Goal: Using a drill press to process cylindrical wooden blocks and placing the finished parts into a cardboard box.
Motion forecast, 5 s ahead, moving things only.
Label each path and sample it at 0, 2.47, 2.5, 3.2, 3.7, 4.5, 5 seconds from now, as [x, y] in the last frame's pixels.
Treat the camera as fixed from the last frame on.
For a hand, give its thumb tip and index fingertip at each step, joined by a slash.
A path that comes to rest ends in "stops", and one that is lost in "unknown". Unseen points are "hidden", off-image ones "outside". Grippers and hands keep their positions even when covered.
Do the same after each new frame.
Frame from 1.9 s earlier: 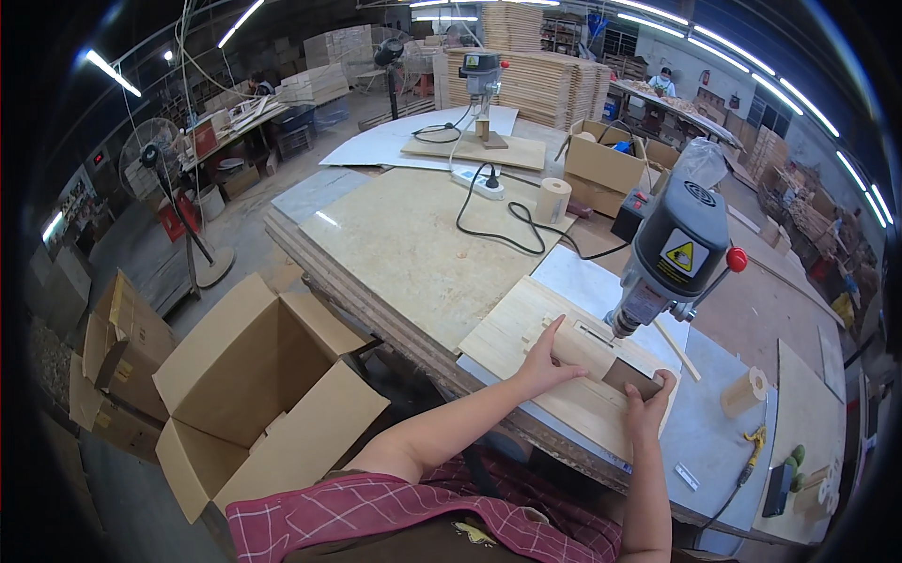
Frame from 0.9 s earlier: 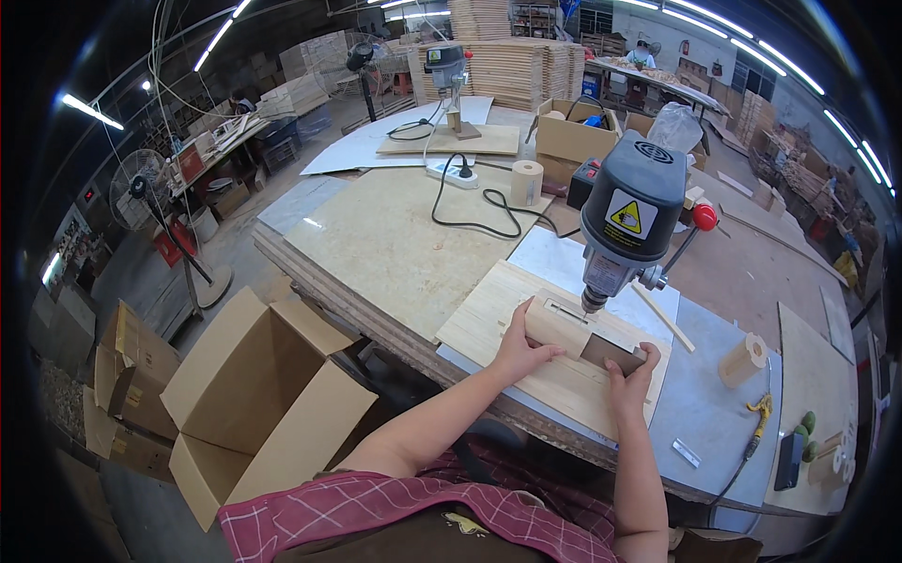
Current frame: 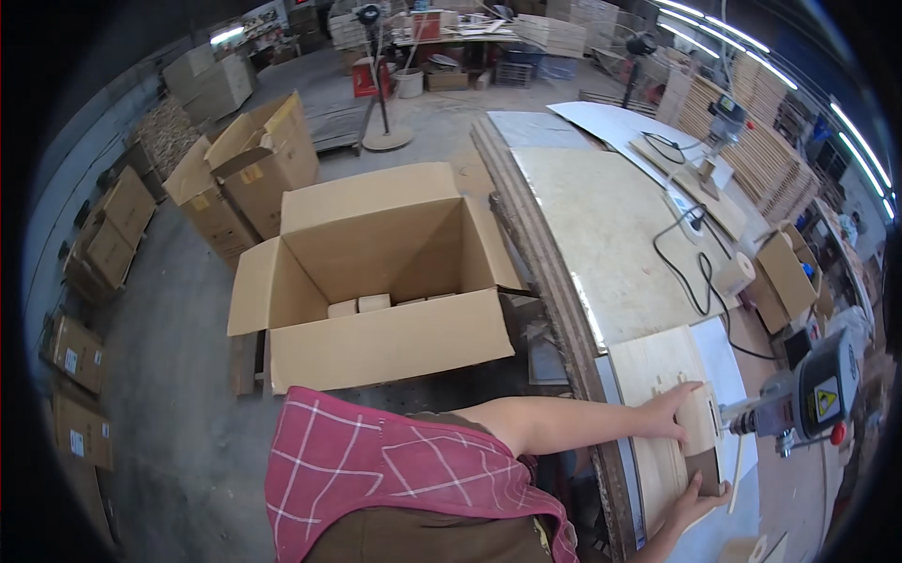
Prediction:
cylindrical wooden block: [696, 419] [694, 419] [694, 419] [691, 423] [690, 423] [695, 441] [698, 441]
wooden jig with slotted metal guide: [699, 463] [696, 464] [697, 464] [696, 464] [696, 466] [699, 483] [697, 485]
drill press feed lever with red knob: [820, 438] [787, 463] [786, 464] [755, 473] [791, 462] [813, 448] [777, 472]
left hand: [681, 442]/[700, 382] [679, 441]/[692, 387] [679, 441]/[693, 386] [677, 443]/[691, 386] [678, 442]/[692, 386] [680, 453]/[698, 401] [680, 454]/[698, 401]
right hand: [702, 476]/[729, 479] [786, 466]/[774, 484] [782, 468]/[770, 485] [729, 476]/[728, 476] [796, 467]/[783, 481] [839, 427]/[830, 429] [767, 471]/[760, 478]

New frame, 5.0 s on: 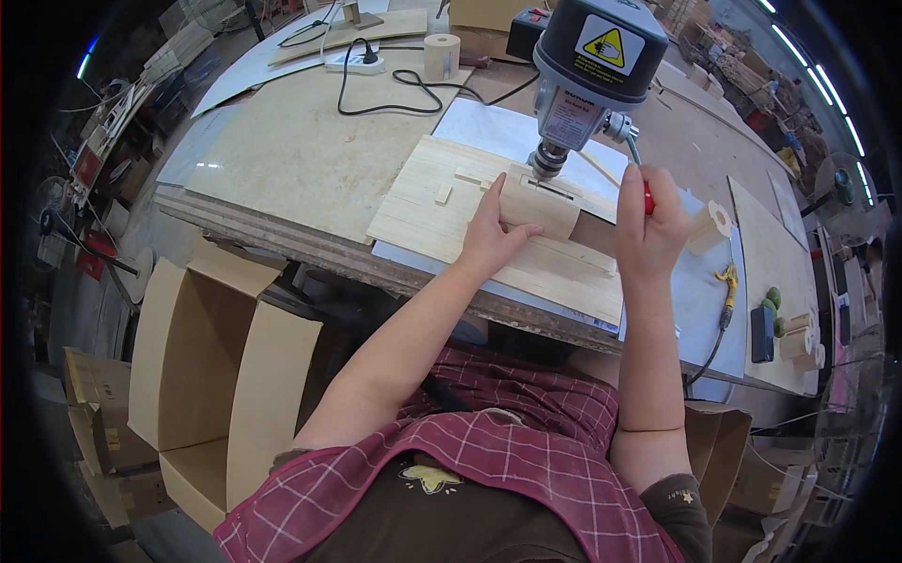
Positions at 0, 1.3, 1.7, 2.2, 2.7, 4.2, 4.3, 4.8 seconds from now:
cylindrical wooden block: [540, 204] [521, 202] [511, 202] [474, 274] [409, 314] [529, 210] [527, 203] [515, 197]
wooden jig with slotted metal guide: [586, 234] [572, 227] [565, 223] [558, 298] [526, 332] [581, 234] [578, 228] [564, 220]
drill press feed lever with red knob: [638, 166] [672, 105] [657, 91] stops
left hand: [538, 230]/[501, 176] [517, 226]/[495, 181] [511, 230]/[489, 178] [450, 302]/[427, 232] [377, 280]/[376, 271] [523, 229]/[485, 177] [517, 218]/[481, 167] [511, 220]/[476, 167]
right hand: [629, 171]/[630, 182] [659, 48]/[650, 59] [615, 177]/[620, 167] [605, 305]/[614, 283] [606, 338]/[614, 310] [603, 240]/[621, 232] [599, 230]/[616, 225] [589, 226]/[606, 214]

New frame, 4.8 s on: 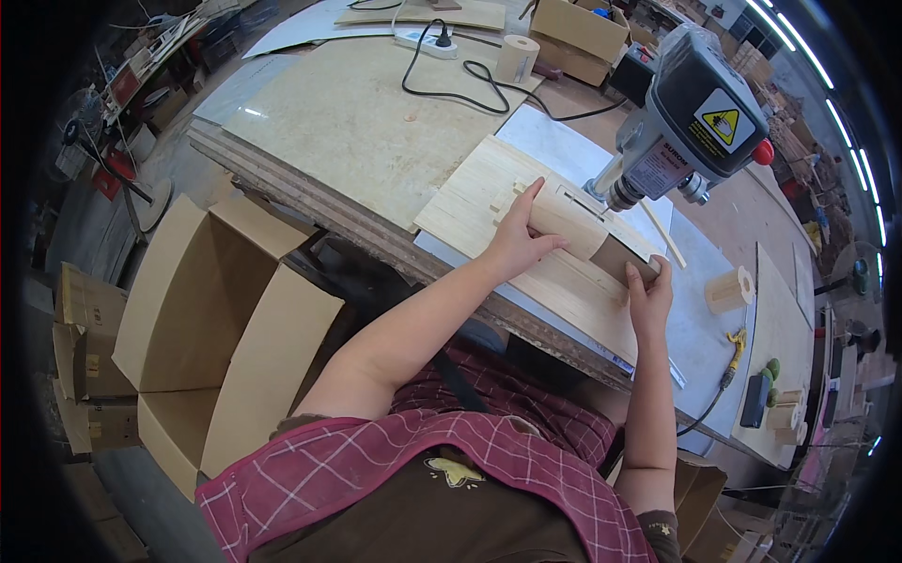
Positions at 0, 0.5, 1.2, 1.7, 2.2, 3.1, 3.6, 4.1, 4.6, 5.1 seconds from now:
cylindrical wooden block: [569, 221] [569, 221] [569, 217] [570, 223] [573, 222] [586, 236] [588, 235] stops
wooden jig with slotted metal guide: [610, 255] [611, 257] [609, 256] [611, 259] [614, 258] [626, 271] [628, 270] [629, 273] [626, 271] [635, 273]
drill press feed lever with red knob: [741, 166] [744, 168] [719, 215] [695, 235] [690, 237] [730, 171] [726, 210] [695, 239] [683, 237] [737, 185]
left hand: [563, 244]/[540, 182] [560, 243]/[539, 185] [561, 240]/[540, 182] [562, 243]/[541, 182] [563, 241]/[542, 183] [578, 252]/[557, 196] [580, 251]/[560, 198] stops
right hand: [631, 266]/[648, 258] [769, 130]/[754, 137] [725, 218]/[721, 231] [676, 254]/[672, 253] [660, 256]/[659, 251] [750, 121]/[736, 134] [737, 199]/[732, 214] [675, 254]/[670, 255] [655, 254]/[652, 252] [756, 148]/[751, 162]

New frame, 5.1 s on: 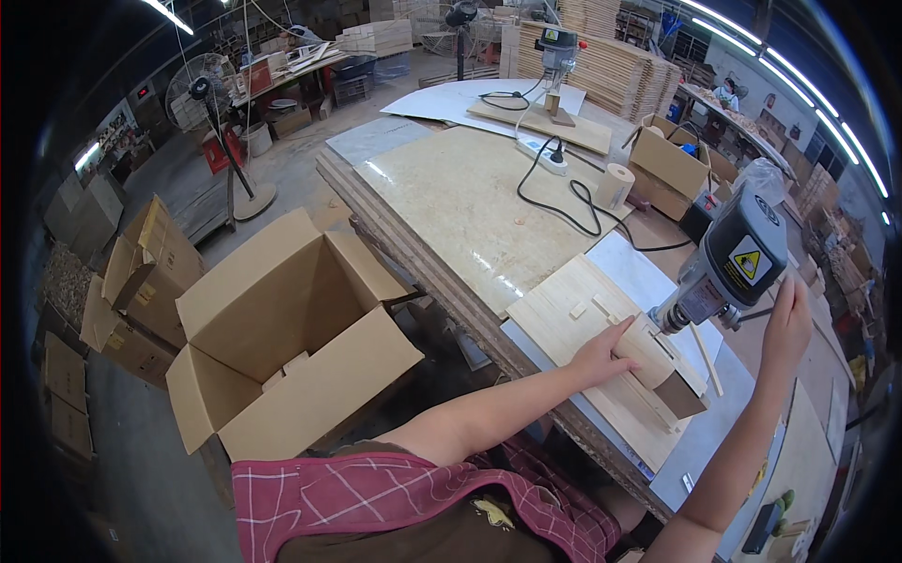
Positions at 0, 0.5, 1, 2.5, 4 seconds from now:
cylindrical wooden block: [645, 352] [641, 358] [606, 380] [510, 381] [619, 365]
wooden jig with slotted metal guide: [672, 391] [670, 394] [638, 416] [584, 430] [646, 401]
left hand: [633, 365]/[627, 313] [629, 370]/[625, 321] [583, 399]/[592, 337] [500, 330]/[505, 347] [607, 375]/[598, 324]
right hand: [785, 279]/[782, 293] [771, 308]/[770, 300] [656, 424]/[666, 412] [642, 454]/[657, 437] [659, 412]/[676, 401]

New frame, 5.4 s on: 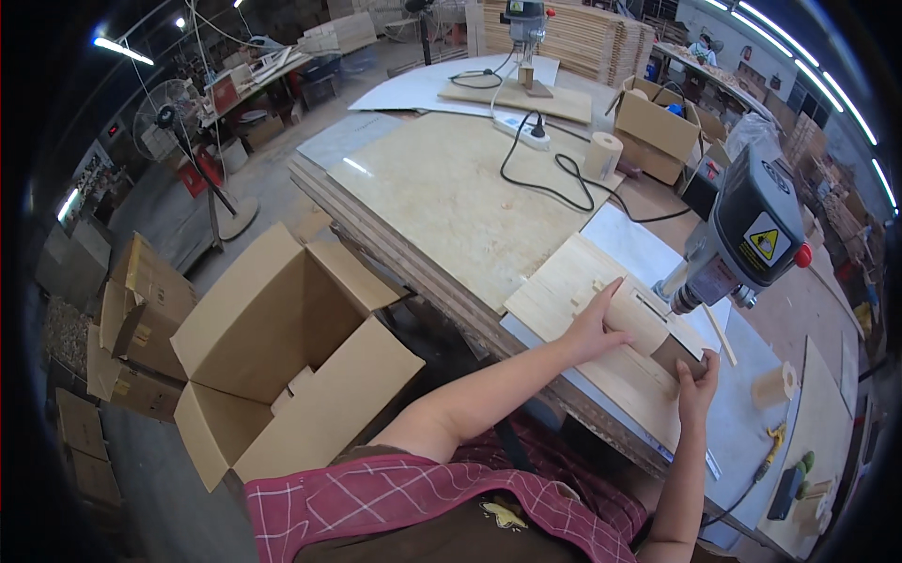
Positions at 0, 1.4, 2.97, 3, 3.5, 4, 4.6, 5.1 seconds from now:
cylindrical wooden block: [638, 317] [626, 310] [630, 314] [629, 315] [646, 330] [652, 329] stops
wooden jig with slotted metal guide: [669, 353] [659, 346] [665, 351] [664, 352] [677, 364] stops
drill press feed lever with red knob: [785, 270] [753, 307] [772, 270] [772, 273] [769, 268] [764, 306] [736, 333] [725, 333]
left hand: [627, 339]/[617, 276] [619, 332]/[605, 272] [624, 336]/[611, 279] [624, 335]/[610, 279] [639, 349]/[627, 292] [641, 348]/[629, 292] [649, 349]/[637, 288] [649, 349]/[639, 287]
right hand: [680, 364]/[698, 351] [765, 310]/[760, 323] [795, 226]/[790, 238] [794, 225]/[788, 237] [792, 221]/[783, 224] [779, 289]/[774, 301] [729, 343]/[728, 340] [707, 343]/[710, 336]

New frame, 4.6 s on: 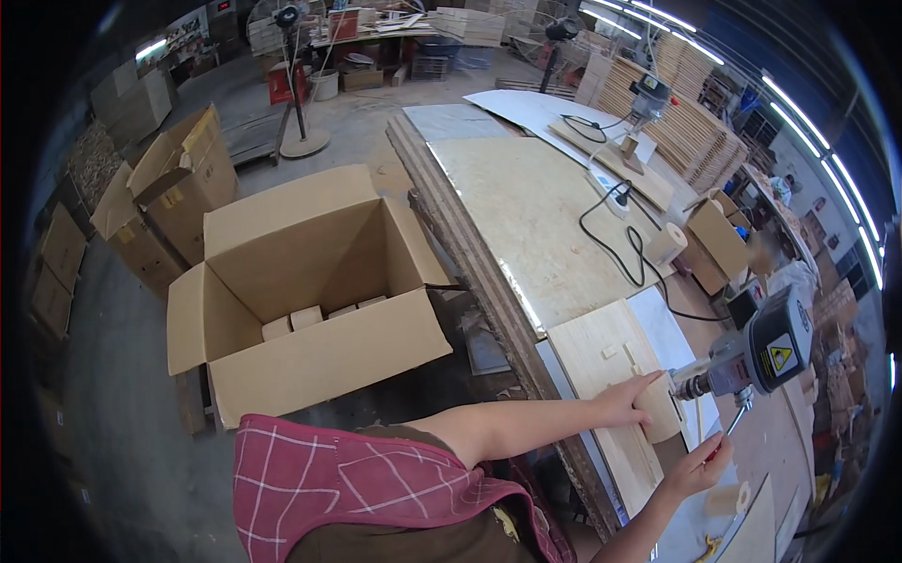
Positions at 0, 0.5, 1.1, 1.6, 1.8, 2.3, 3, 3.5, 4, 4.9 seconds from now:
cylindrical wooden block: [658, 408] [660, 407] [656, 408] [654, 405] [646, 413] [579, 415] [498, 343] [492, 341] [488, 301] [294, 283]
wooden jig with slotted metal guide: [669, 449] [668, 443] [668, 450] [668, 446] [662, 450] [610, 473] [613, 451] [612, 449] [616, 447] [628, 450]
drill press feed lever with red knob: [731, 426] [721, 426] [771, 397] [780, 386] [780, 386] [780, 386] [780, 386] [780, 386] [780, 386] hidden
left hand: [646, 423]/[657, 368] [646, 423]/[659, 367] [644, 424]/[658, 368] [635, 420]/[650, 369] [623, 428]/[641, 375] [546, 418]/[575, 369] [498, 315]/[536, 335] [481, 316]/[535, 332] [447, 288]/[479, 293] [287, 278]/[272, 271]
right hand: [719, 437]/[718, 435] [699, 433]/[703, 428] [804, 370]/[805, 376] [747, 416]/[752, 408] [674, 453]/[683, 446] [637, 501]/[652, 491] [641, 486]/[653, 477] [641, 485]/[655, 478] [646, 484]/[663, 473] [654, 485]/[678, 477]

